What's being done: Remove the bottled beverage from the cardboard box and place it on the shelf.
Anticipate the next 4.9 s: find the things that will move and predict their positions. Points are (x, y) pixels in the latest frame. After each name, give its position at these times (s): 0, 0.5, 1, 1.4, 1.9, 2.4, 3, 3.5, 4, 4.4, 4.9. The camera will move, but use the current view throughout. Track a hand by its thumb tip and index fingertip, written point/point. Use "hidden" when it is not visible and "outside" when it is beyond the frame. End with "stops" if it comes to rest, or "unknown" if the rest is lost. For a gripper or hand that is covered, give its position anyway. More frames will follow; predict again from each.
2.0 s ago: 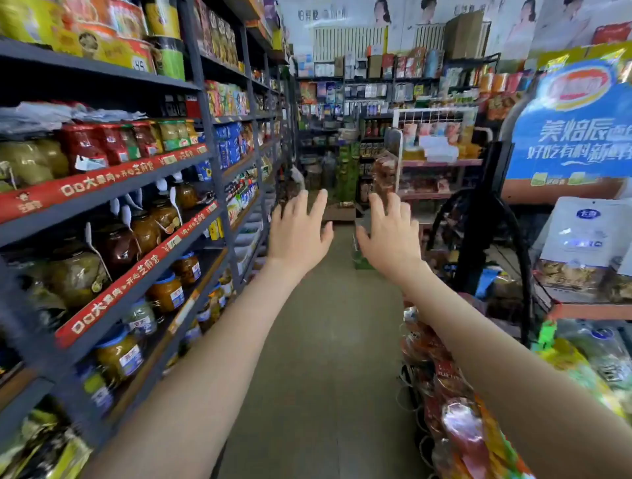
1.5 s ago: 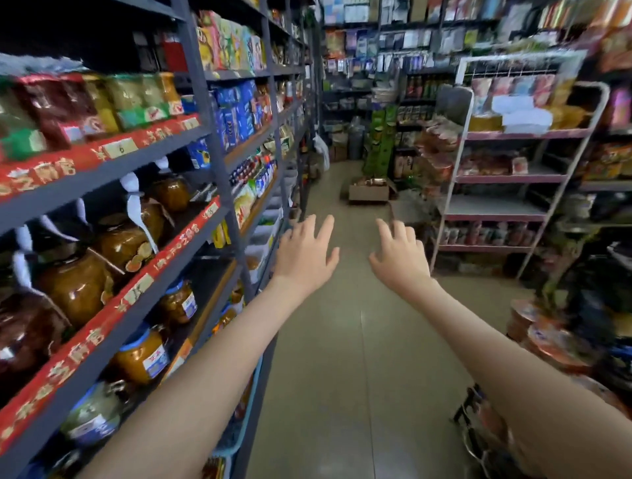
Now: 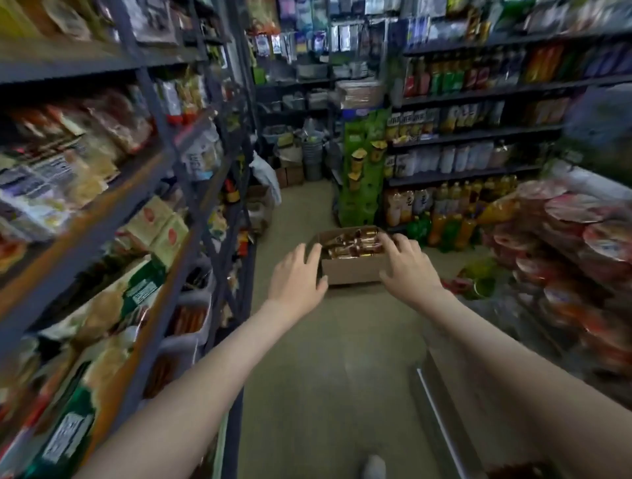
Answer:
gold and red drink bottle: hidden hidden hidden (372, 242) (372, 242) (372, 242) (367, 247) (380, 216) (392, 134) (427, 88) (446, 33)
gold and red drink bottle: hidden hidden hidden (369, 233) (369, 233) (369, 233) (365, 239) (378, 210) (398, 127) (441, 77) (465, 26)
left hand: (325, 274)/(316, 241) (356, 171)/(351, 156) (373, 144)/(370, 135) (371, 151)/(366, 145) (364, 173)/(354, 171) (376, 212)/(367, 216) (375, 242)/(364, 245) (385, 211)/(371, 219) (402, 129)/(385, 138) (436, 87)/(422, 91) (449, 37)/(442, 36)
right hand: (384, 267)/(383, 230) (377, 176)/(379, 161) (386, 147)/(385, 136) (382, 152)/(375, 143) (376, 174)/(364, 170) (382, 207)/(368, 206) (373, 243)/(361, 236) (385, 214)/(372, 206) (402, 134)/(393, 120) (441, 88)/(441, 67) (459, 38)/(467, 21)

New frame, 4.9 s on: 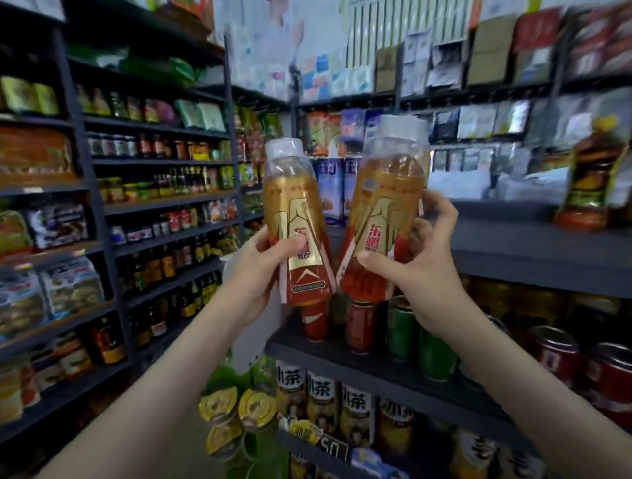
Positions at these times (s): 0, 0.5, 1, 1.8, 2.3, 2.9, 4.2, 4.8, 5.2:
gold and red drink bottle: (297, 225) (294, 164) (301, 159) (385, 174) (403, 186) (404, 184) hidden hidden hidden
gold and red drink bottle: (382, 212) (401, 175) (404, 181) hidden hidden hidden hidden hidden hidden
left hand: (305, 243)/(304, 228) (299, 181)/(301, 168) (303, 171)/(309, 162) (388, 189)/(388, 164) (368, 186)/(365, 143) (363, 194)/(364, 154) outside outside outside
right hand: (357, 255)/(413, 190) (396, 202)/(408, 166) (401, 204)/(407, 176) (376, 182)/(376, 170) (388, 205)/(404, 179) (393, 203)/(421, 153) outside outside outside

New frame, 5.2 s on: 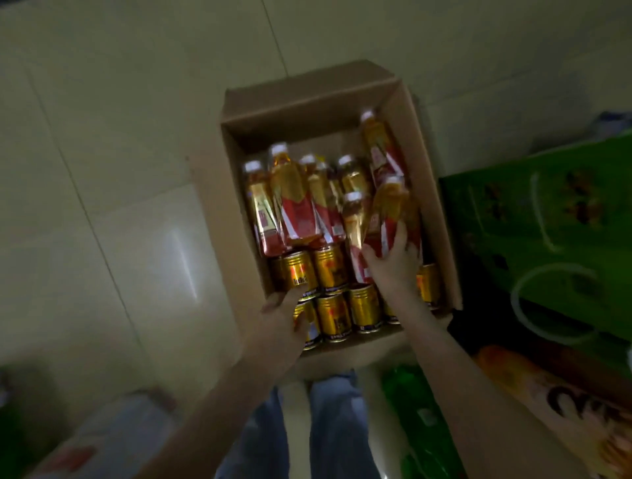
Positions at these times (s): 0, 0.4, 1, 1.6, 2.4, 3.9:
gold and red drink bottle: (391, 217) (370, 233) (210, 253) outside hidden hidden
left hand: (303, 311)/(306, 279) (321, 271)/(324, 253) (216, 257)/(199, 227) unknown
right hand: (364, 244)/(403, 218) (364, 262)/(392, 225) (273, 212)/(310, 178) unknown

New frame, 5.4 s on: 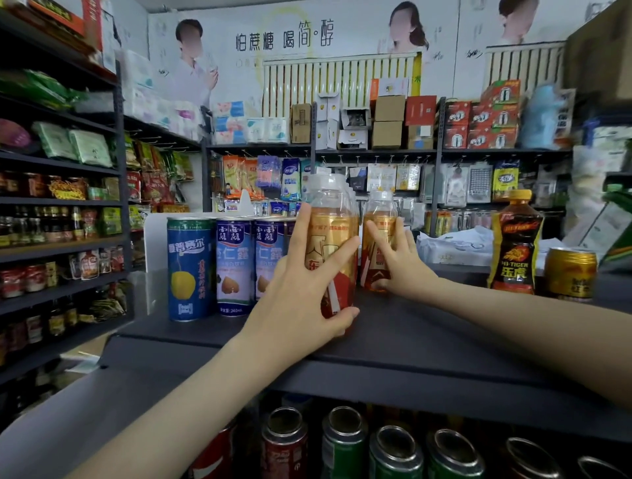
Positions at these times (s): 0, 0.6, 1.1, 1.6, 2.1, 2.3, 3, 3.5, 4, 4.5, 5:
gold and red drink bottle: (379, 242) (379, 243) (399, 252) stops
left hand: (358, 310)/(364, 234) (362, 305)/(361, 233) (368, 408)/(346, 338) outside unknown
right hand: (377, 282)/(370, 221) (393, 277)/(373, 223) (406, 355)/(394, 305) outside outside unknown

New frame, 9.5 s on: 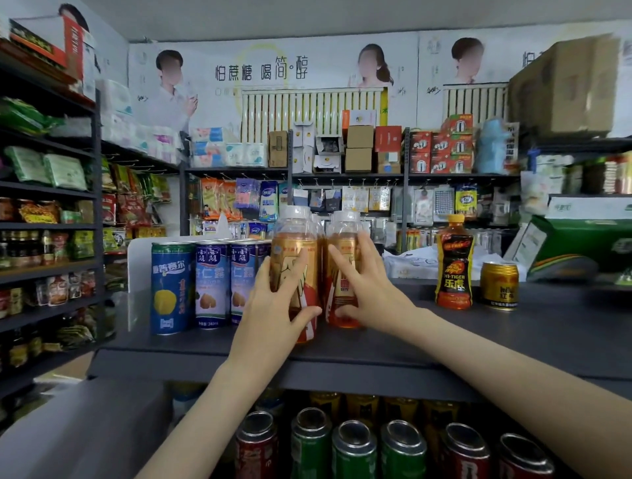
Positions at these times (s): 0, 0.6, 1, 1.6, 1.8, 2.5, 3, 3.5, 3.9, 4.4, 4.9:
left hand: (322, 303)/(305, 246) (280, 442)/(281, 391) outside unknown
right hand: (335, 308)/(331, 238) (310, 411)/(301, 353) outside outside outside outside outside outside outside outside outside

